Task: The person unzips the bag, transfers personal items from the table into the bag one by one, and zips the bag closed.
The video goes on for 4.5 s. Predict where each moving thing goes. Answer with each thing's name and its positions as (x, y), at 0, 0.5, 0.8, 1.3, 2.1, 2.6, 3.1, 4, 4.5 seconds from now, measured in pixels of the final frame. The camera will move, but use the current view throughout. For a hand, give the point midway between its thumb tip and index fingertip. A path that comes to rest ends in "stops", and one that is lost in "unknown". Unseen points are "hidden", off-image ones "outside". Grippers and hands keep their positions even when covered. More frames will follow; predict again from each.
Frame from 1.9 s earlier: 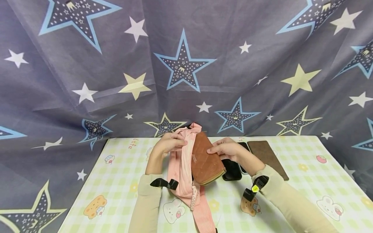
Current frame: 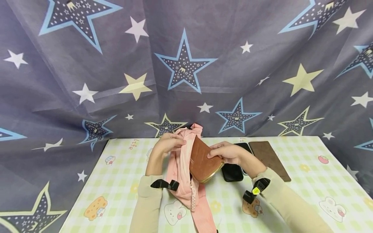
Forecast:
reddish-brown zippered wallet: (202, 160) (199, 158) (199, 159) (197, 158) (196, 161) (192, 163) (191, 164) (192, 159) (193, 160)
right hand: (201, 155) (199, 152) (198, 154) (197, 155) (191, 159) (185, 163) (184, 164) (189, 169) (191, 171)

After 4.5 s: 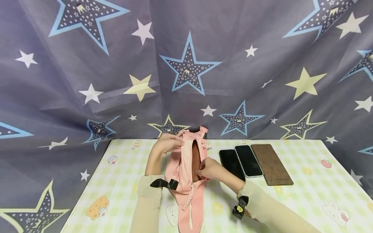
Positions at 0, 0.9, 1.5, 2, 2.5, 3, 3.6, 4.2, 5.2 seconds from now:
right hand: (194, 172) (194, 171) (198, 161) (224, 139) (249, 141) (263, 149) (266, 157) stops

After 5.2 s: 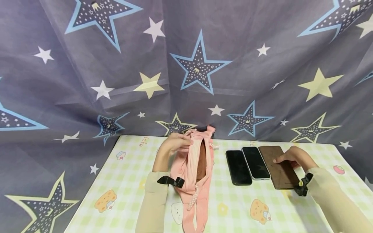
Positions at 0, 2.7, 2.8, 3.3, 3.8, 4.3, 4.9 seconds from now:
flat dark brown wallet: (279, 167) hidden hidden hidden (246, 153) (232, 160) (221, 164)

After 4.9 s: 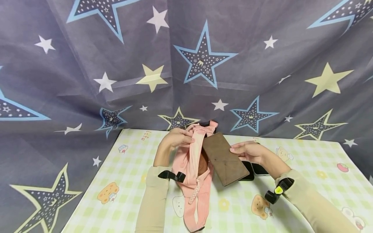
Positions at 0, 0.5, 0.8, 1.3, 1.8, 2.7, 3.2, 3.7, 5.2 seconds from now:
flat dark brown wallet: (225, 159) (222, 161) (218, 163) (211, 162) (206, 163) (209, 161) (211, 156) (215, 156) (211, 157)
right hand: (224, 149) (221, 150) (218, 152) (211, 150) (206, 152) (211, 156) (213, 150) (215, 149) (214, 155)

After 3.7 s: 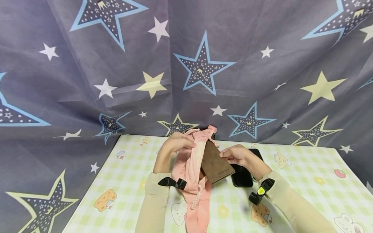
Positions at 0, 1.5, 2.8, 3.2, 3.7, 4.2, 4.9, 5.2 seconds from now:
flat dark brown wallet: (214, 162) (210, 162) (210, 161) (208, 161) (206, 163) stops
right hand: (214, 154) (213, 160) (211, 157) (207, 159) (202, 161) stops

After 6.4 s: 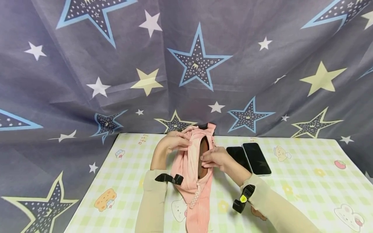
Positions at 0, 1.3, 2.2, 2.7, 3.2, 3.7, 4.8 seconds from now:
left hand: (187, 142) (188, 142) (190, 142) (191, 142) (191, 142) (193, 135) (196, 133)
right hand: (197, 156) (197, 160) (198, 160) (199, 161) (205, 172) (197, 188) (195, 185)

